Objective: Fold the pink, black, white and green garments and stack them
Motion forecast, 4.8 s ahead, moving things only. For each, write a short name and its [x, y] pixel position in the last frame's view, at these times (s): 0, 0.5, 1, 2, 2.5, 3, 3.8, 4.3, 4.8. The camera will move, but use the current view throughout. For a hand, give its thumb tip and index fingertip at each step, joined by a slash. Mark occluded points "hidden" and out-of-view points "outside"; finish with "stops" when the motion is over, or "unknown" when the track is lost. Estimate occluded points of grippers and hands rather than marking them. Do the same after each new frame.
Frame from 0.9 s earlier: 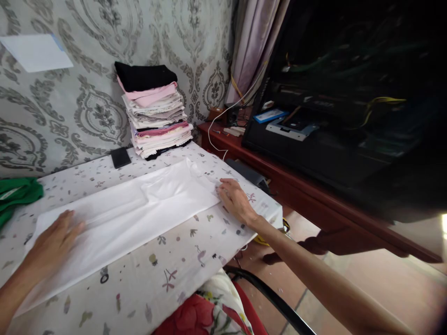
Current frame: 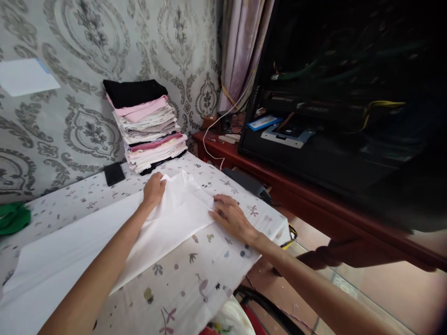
white garment: [133, 234] [131, 234] [113, 242] [113, 242] [113, 242] [109, 246] [127, 238] [142, 231] [140, 229]
left hand: [163, 180]/[164, 180] [162, 180]/[162, 171] [170, 197]/[169, 186] [43, 275]/[37, 261] [59, 246]/[69, 233] [148, 188]/[156, 190] [80, 212]/[86, 210] [26, 248]/[15, 255] [30, 246]/[15, 250]
right hand: [211, 211]/[217, 218] [212, 210]/[219, 218] [207, 204]/[210, 194] [159, 213]/[157, 200] [202, 187]/[206, 185] [199, 195]/[200, 189] [178, 196]/[175, 193] outside outside

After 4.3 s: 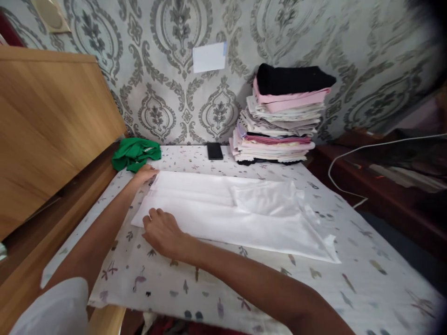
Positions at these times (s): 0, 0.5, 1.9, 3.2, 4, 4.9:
white garment: [227, 211] [228, 210] [247, 212] [252, 211] stops
left hand: [161, 173]/[156, 174] [164, 174]/[160, 172] [212, 176]/[209, 174] [211, 227]/[214, 227] [212, 227]/[216, 231] [210, 227]/[215, 226]
right hand: [147, 232]/[149, 226] [152, 216]/[149, 214] [211, 224]/[212, 220] [226, 214]/[225, 204] [224, 209]/[220, 200] [217, 185]/[216, 180]

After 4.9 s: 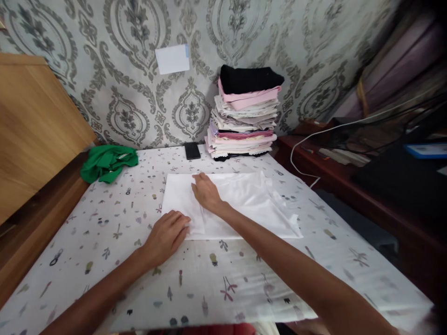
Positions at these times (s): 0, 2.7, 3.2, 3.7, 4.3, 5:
white garment: [227, 205] [244, 205] [242, 203] [243, 203] [242, 208] [244, 208]
left hand: [187, 227]/[193, 225] [245, 191]/[236, 181] [234, 242]/[241, 234] [249, 242]/[258, 227] [229, 185]/[228, 178] [235, 177]/[244, 176]

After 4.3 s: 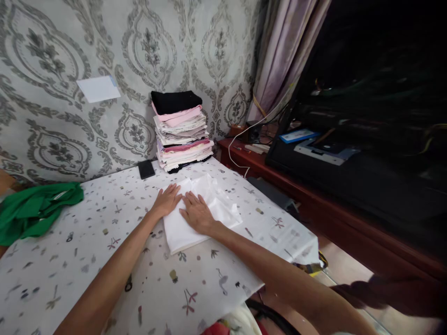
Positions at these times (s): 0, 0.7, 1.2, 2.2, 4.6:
left hand: [181, 194]/[181, 188] [184, 185]/[192, 182] [186, 179]/[189, 178] [210, 202]/[209, 191] [146, 86]/[138, 78]
right hand: [181, 209]/[181, 197] [204, 217]/[208, 216] [210, 215]/[213, 220] [213, 209]/[212, 196] unknown

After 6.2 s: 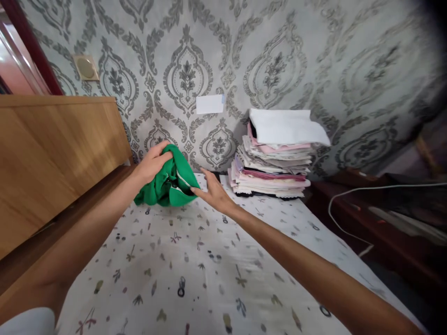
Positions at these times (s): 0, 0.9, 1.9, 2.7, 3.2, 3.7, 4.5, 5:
green polo shirt: [168, 180] [181, 255] [237, 290] [221, 250] [223, 254] [211, 280] [214, 280] [211, 275]
right hand: [193, 188]/[197, 170] [235, 261]/[249, 263] [256, 221]/[257, 220] [242, 194]/[239, 188] [273, 328]/[270, 305] outside [265, 237]/[257, 229] [266, 229]/[263, 226]

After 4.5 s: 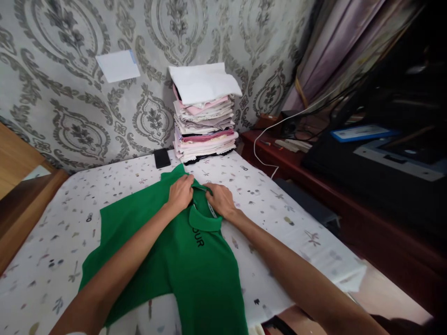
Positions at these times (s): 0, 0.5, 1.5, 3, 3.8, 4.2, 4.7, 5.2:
green polo shirt: [168, 249] [165, 247] [158, 247] [161, 246] [159, 243] [164, 240] [162, 238] [160, 234]
left hand: [189, 188]/[194, 185] [147, 188]/[148, 188] [98, 233]/[99, 240] [104, 205]/[104, 201] [166, 174]/[166, 181] [158, 176]/[161, 174] [124, 195]/[122, 198] [87, 203]/[94, 197]
right hand: [208, 192]/[202, 188] [208, 185]/[207, 184] [187, 188]/[188, 182] [185, 179]/[189, 177] [173, 162]/[174, 163] [184, 167]/[182, 164] [165, 172]/[159, 173] [167, 172]/[164, 169]

